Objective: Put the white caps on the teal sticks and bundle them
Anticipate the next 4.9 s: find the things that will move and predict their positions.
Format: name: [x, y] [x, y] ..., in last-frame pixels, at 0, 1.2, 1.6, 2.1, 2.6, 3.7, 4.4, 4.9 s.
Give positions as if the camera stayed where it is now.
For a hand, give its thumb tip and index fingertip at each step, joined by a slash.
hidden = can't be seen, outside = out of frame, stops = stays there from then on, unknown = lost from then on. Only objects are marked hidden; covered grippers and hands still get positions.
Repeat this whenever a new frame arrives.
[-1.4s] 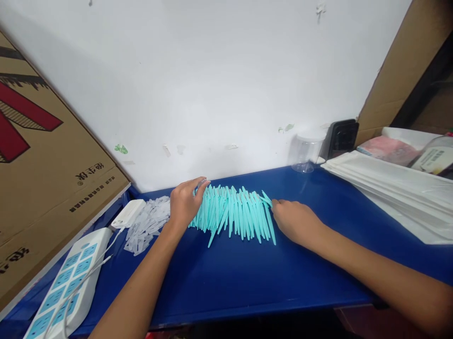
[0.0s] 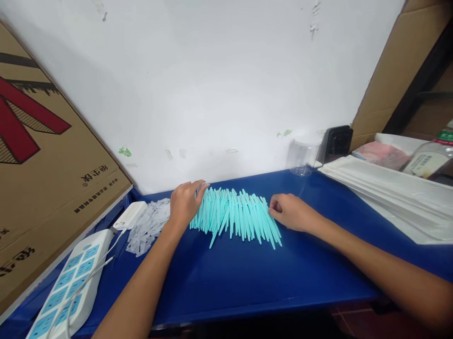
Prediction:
left hand: [207, 187]/[204, 182] [171, 207]/[168, 204] [170, 207]/[167, 205] [170, 208]/[167, 205] [168, 209]/[165, 205] [206, 190]/[207, 187] [214, 196]/[217, 191] [214, 196]/[215, 194]
right hand: [272, 211]/[274, 214] [271, 211]/[278, 218] [275, 209]/[282, 215] [268, 207]/[276, 213] [271, 208]/[277, 212] [262, 177]/[261, 182] [257, 186]/[253, 186] [256, 188]/[254, 186]

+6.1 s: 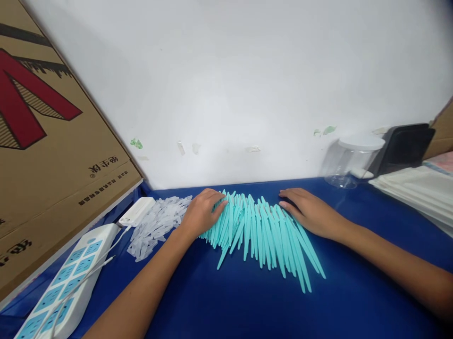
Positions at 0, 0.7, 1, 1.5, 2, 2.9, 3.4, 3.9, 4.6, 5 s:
teal plastic stick: [309, 248] [309, 248] [309, 248] [309, 248] [308, 239] [308, 220] [309, 216] [284, 207] [283, 213] [285, 219]
translucent white cap: hidden hidden hidden hidden hidden [196, 199] [223, 194] [244, 200] [250, 208] [256, 213]
left hand: [226, 203]/[228, 198] [226, 203]/[228, 200] [226, 203]/[228, 199] [209, 191]/[205, 191] [194, 205]/[187, 207] [198, 200]/[198, 200] [224, 191]/[221, 190] [240, 203]/[240, 200] [246, 209]/[244, 205] [252, 216]/[249, 211]
right hand: [282, 203]/[278, 195] [282, 203]/[278, 196] [284, 202]/[278, 195] [299, 208]/[322, 217] [299, 218]/[312, 226] [300, 213]/[306, 217] [300, 209]/[311, 216] [288, 209]/[284, 211] [287, 215]/[279, 214] [284, 221]/[276, 220]

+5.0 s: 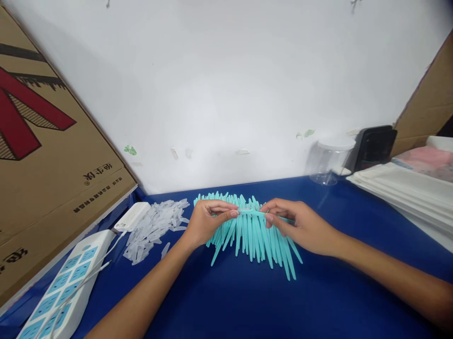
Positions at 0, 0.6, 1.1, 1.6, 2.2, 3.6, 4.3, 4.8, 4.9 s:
teal plastic stick: [266, 215] [269, 220] [296, 194] [301, 196] stops
teal plastic stick: [287, 249] [287, 249] [287, 249] [287, 249] [291, 243] [272, 210] [268, 212] stops
translucent white cap: [243, 212] [248, 217] [282, 188] stops
translucent white cap: hidden hidden hidden hidden [187, 216] [233, 203] [236, 206] stops
left hand: [239, 214]/[238, 210] [244, 218]/[243, 215] [194, 196]/[190, 198] [188, 198]/[181, 202] [190, 220]/[189, 218] [230, 203]/[229, 201] [233, 208]/[232, 206] stops
right hand: [267, 217]/[261, 217] [267, 221]/[263, 224] [296, 192]/[297, 195] [278, 230]/[294, 234] [283, 226]/[291, 232] [269, 211]/[269, 216] [267, 212]/[264, 216] stops

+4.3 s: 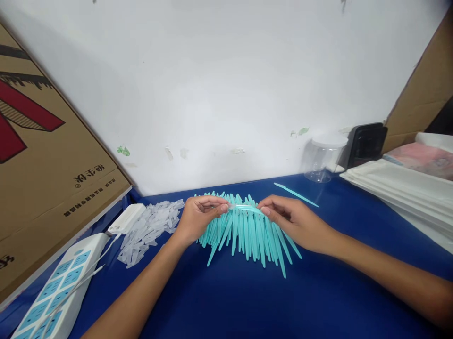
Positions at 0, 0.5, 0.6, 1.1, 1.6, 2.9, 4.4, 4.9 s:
teal plastic stick: [264, 211] [264, 213] [265, 212] [263, 214] [267, 219] [294, 197] [289, 194] [289, 194]
translucent white cap: [232, 206] [232, 208] [233, 208] [238, 212] [246, 217] [281, 188] stops
left hand: [229, 208]/[228, 205] [228, 208]/[229, 204] [229, 208]/[229, 205] [233, 213]/[231, 208] [241, 221]/[238, 217] [214, 201]/[216, 201] [182, 199]/[177, 200] [179, 214]/[179, 215]
right hand: [263, 211]/[260, 216] [264, 212]/[262, 217] [265, 212]/[261, 217] [264, 214]/[261, 218] [260, 219]/[257, 224] [289, 193]/[295, 197] [282, 223]/[290, 225] [282, 221]/[290, 224]

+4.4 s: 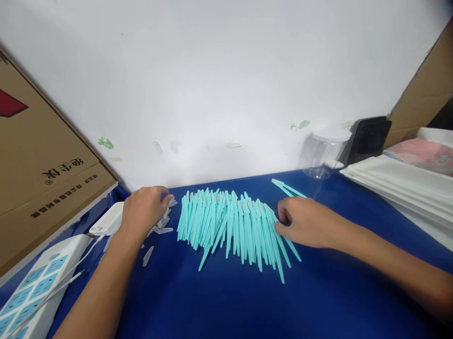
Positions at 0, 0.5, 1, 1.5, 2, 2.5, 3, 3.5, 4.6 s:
teal plastic stick: [288, 239] [287, 233] [287, 221] [282, 190] [262, 202] [261, 206] [261, 209] [262, 213] [290, 198]
translucent white cap: hidden hidden [170, 228] [197, 194] [219, 202] [226, 205] [233, 207] [236, 212] [277, 185]
left hand: [171, 197]/[167, 197] [168, 213]/[168, 214] [175, 230]/[169, 229] [196, 190]/[194, 187] [216, 199]/[215, 202] [221, 203]/[220, 206] [225, 208]/[226, 207] [228, 214]/[229, 212] [209, 202]/[210, 204]
right hand: [279, 222]/[288, 224] [279, 220]/[287, 224] [283, 215]/[291, 221] [280, 191]/[281, 193] [265, 197]/[263, 207] [263, 201]/[259, 209] [260, 207]/[258, 211] [259, 212]/[257, 218] [286, 192]/[291, 197]

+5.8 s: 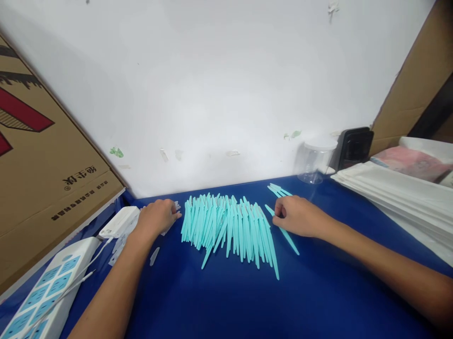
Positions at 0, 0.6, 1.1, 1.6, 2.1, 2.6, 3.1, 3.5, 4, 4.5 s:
teal plastic stick: [283, 231] [286, 225] [278, 195] [260, 199] [257, 203] [257, 208] [257, 215] [257, 219] [281, 198] [277, 197]
translucent white cap: hidden [178, 208] [196, 192] [217, 199] [224, 204] [230, 209] [235, 215] [236, 216] [266, 189] [271, 189]
left hand: [179, 212]/[173, 214] [178, 209]/[178, 210] [197, 190]/[194, 187] [213, 201]/[211, 198] [221, 208]/[218, 204] [226, 214]/[224, 210] [230, 219]/[228, 216] [231, 220]/[229, 217] [216, 201]/[217, 198] [215, 200]/[214, 195]
right hand: [277, 218]/[280, 219] [278, 215]/[281, 218] [275, 193]/[274, 195] [262, 199]/[262, 202] [260, 201]/[260, 204] [258, 208]/[257, 210] [256, 214]/[256, 217] [254, 223]/[256, 227] [276, 195]/[282, 201] [272, 204]/[283, 210]

